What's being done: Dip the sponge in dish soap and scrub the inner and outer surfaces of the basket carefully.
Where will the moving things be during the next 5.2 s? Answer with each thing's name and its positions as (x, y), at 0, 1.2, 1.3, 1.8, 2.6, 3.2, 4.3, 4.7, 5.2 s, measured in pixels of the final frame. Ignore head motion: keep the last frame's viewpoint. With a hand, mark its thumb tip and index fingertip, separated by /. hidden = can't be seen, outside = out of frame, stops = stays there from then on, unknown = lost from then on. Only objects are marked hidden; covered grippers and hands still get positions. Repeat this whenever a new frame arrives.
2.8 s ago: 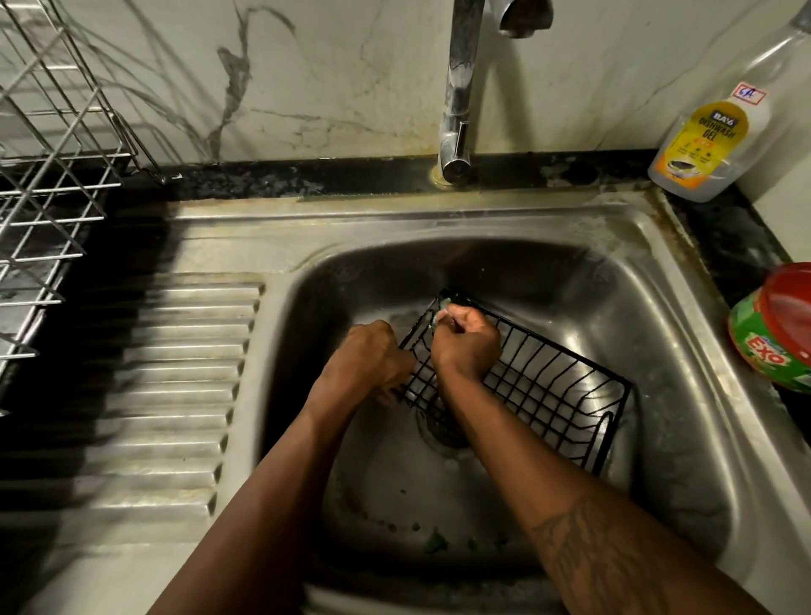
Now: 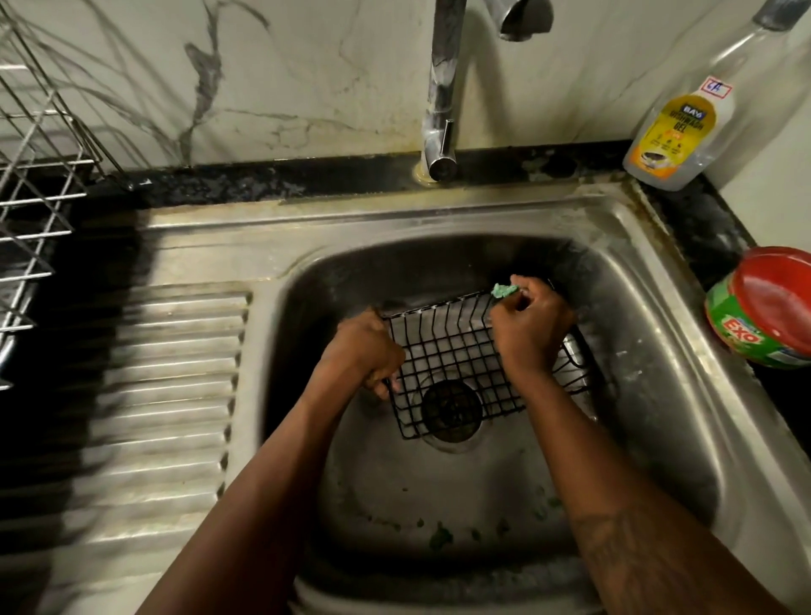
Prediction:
black wire basket: (482, 361) (504, 363) (504, 362) (500, 361) (493, 362) (485, 364) (466, 407) (472, 413) (462, 407)
small green sponge: (504, 292) (420, 335) (418, 336) (408, 343) (438, 307) (454, 305) (461, 283) (459, 314) (421, 292)
left hand: (393, 360)/(387, 332) (414, 374)/(402, 360) (410, 373)/(400, 352) (403, 379)/(395, 326) (382, 360)/(402, 314) (396, 331)/(411, 329) (429, 347)/(417, 354) (419, 360)/(413, 375) (413, 329)/(409, 331)
right hand: (514, 299)/(515, 277) (416, 341)/(415, 349) (407, 342)/(405, 345) (406, 342)/(395, 345) (442, 313)/(443, 309) (444, 319)/(450, 310) (460, 289)/(469, 281) (452, 319)/(459, 311) (421, 304)/(422, 291)

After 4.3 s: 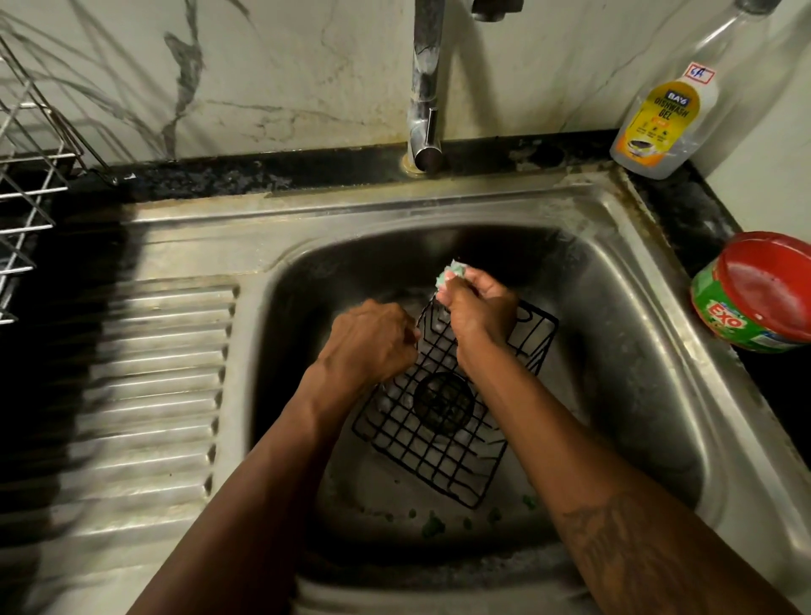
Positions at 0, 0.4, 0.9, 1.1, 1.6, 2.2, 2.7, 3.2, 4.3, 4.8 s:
black wire basket: (456, 397) (463, 403) (453, 398) (457, 404) (462, 400) (462, 399) (477, 395) (476, 393) (475, 399) (481, 400)
small green sponge: (451, 274) (449, 306) (411, 284) (412, 298) (407, 290) (444, 288) (448, 298) (407, 313) (436, 312) (438, 311)
left hand: (418, 338)/(407, 346) (409, 352)/(404, 366) (403, 320)/(399, 323) (399, 329)/(398, 292) (393, 321)/(392, 306) (391, 325)/(387, 293) (391, 330)/(391, 308) (400, 328)/(394, 311) (388, 335)/(397, 314) (394, 338)/(402, 316)
right hand: (450, 281)/(458, 272) (443, 311)/(449, 303) (411, 296)/(412, 282) (425, 299)/(418, 286) (408, 306)/(405, 297) (442, 302)/(434, 298) (445, 306)/(448, 297) (402, 314)/(400, 307) (439, 313)/(444, 308) (429, 320)/(437, 315)

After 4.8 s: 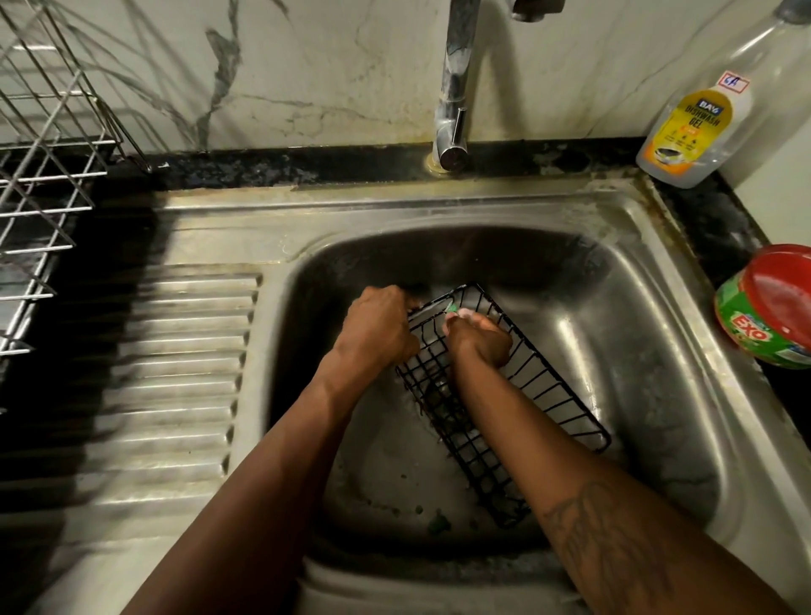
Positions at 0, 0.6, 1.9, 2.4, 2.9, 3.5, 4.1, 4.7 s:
black wire basket: (494, 401) (511, 391) (492, 351) (489, 351) stops
small green sponge: (455, 311) (445, 326) (407, 379) (428, 383) (429, 357) (430, 331) (434, 332) hidden
left hand: (411, 334)/(419, 313) (426, 319)/(432, 296) (396, 348)/(387, 330) (389, 349)/(380, 326) (394, 339)/(375, 315) (389, 355)/(381, 320) (392, 354)/(380, 321) (394, 351)/(374, 339)
right hand: (445, 320)/(453, 314) (439, 324)/(440, 324) (412, 383)/(403, 384) (430, 388)/(420, 388) (402, 351)/(393, 345) (429, 335)/(438, 335) (440, 326)/(436, 331) (412, 340)/(404, 343)

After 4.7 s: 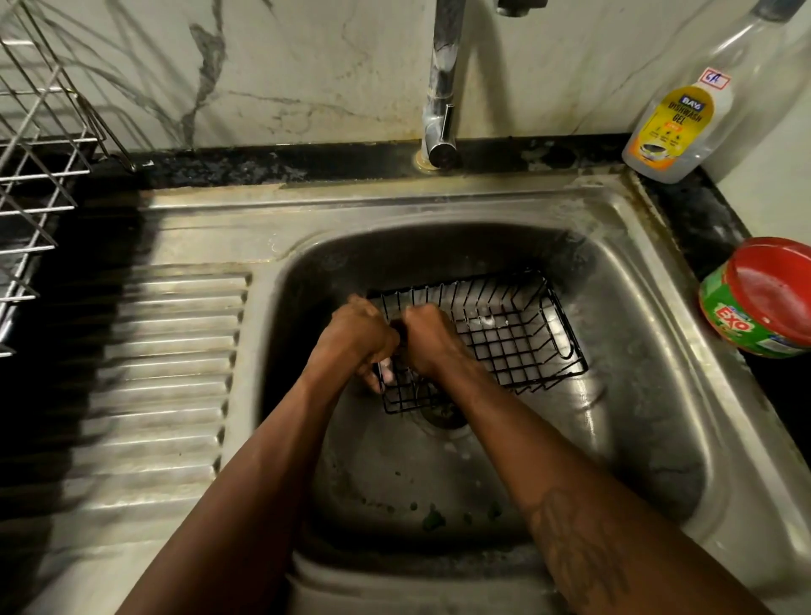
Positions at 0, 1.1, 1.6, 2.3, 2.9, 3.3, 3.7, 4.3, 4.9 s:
black wire basket: (476, 342) (474, 341) (466, 339) (465, 340) (464, 338) (467, 339) (461, 337) (466, 338) (459, 349)
left hand: (386, 348)/(366, 337) (377, 349)/(364, 328) (371, 353)/(366, 356) (371, 342)/(363, 344) (369, 346)/(365, 349) (372, 340)/(369, 341) (367, 346)/(366, 354) (366, 348)/(359, 345) (368, 345)/(353, 333)
right hand: (404, 338)/(396, 340) (392, 346)/(390, 352) (499, 323)/(498, 318) (509, 328)/(511, 320) (494, 327)/(490, 322) (412, 371)/(416, 360) (501, 350)/(502, 332) (409, 381)/(412, 360) (511, 310)/(505, 308)

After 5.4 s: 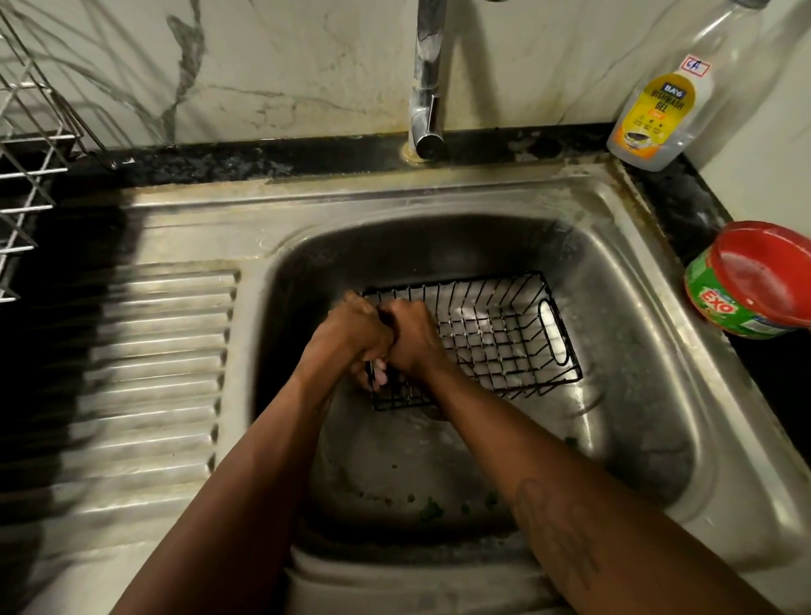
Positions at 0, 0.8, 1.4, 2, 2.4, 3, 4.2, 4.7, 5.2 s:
black wire basket: (471, 341) (477, 338) (469, 336) (469, 338) (452, 333) (441, 338) (460, 324) (450, 314) (458, 312)
small green sponge: hidden (404, 320) (394, 334) (399, 339) hidden hidden (466, 273) (439, 246) (433, 258)
left hand: (378, 340)/(360, 327) (385, 339)/(363, 324) (380, 340)/(356, 311) (376, 341)/(355, 313) (364, 335)/(351, 325) (355, 332)/(357, 330) (405, 364)/(398, 370) (387, 259)/(384, 279) (376, 288)/(383, 295)
right hand: (375, 330)/(374, 337) (400, 324)/(398, 324) (396, 355)/(391, 347) (403, 326)/(398, 336) (495, 305)/(488, 305) (493, 330)/(491, 317) (477, 267)/(472, 255) (446, 247)/(429, 237) (425, 260)/(415, 252)

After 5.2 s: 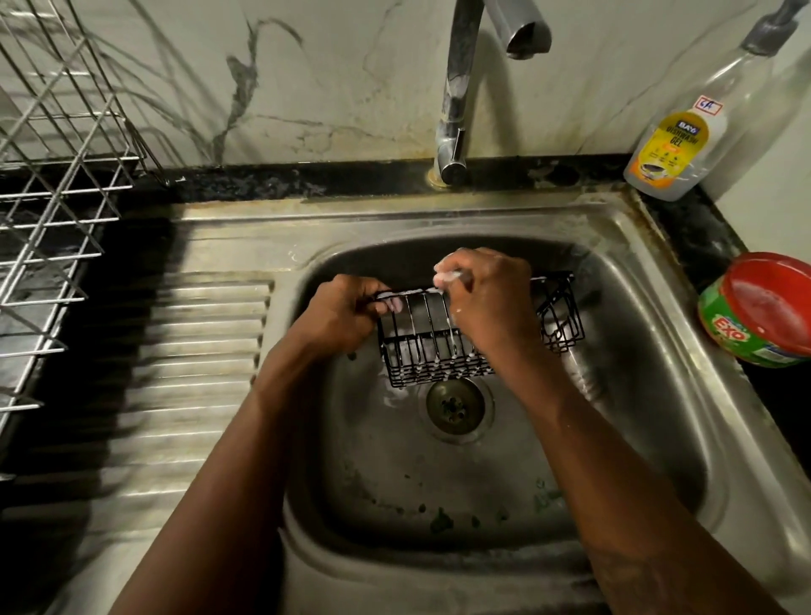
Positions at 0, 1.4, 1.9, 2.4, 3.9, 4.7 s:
black wire basket: (475, 328) (492, 331) (494, 336) (505, 334) stops
small green sponge: (454, 276) (400, 294) (441, 337) (405, 349) (525, 312) (572, 292)
left hand: (398, 302)/(404, 309) (387, 303)/(394, 310) (398, 322)/(401, 318) (395, 357)/(401, 352) (392, 356)/(407, 339) (573, 278)/(551, 316)
right hand: (446, 278)/(436, 270) (410, 318)/(404, 300) (472, 352)/(452, 332) (419, 381)/(402, 361) (555, 322)/(539, 300) (577, 297)/(571, 300)

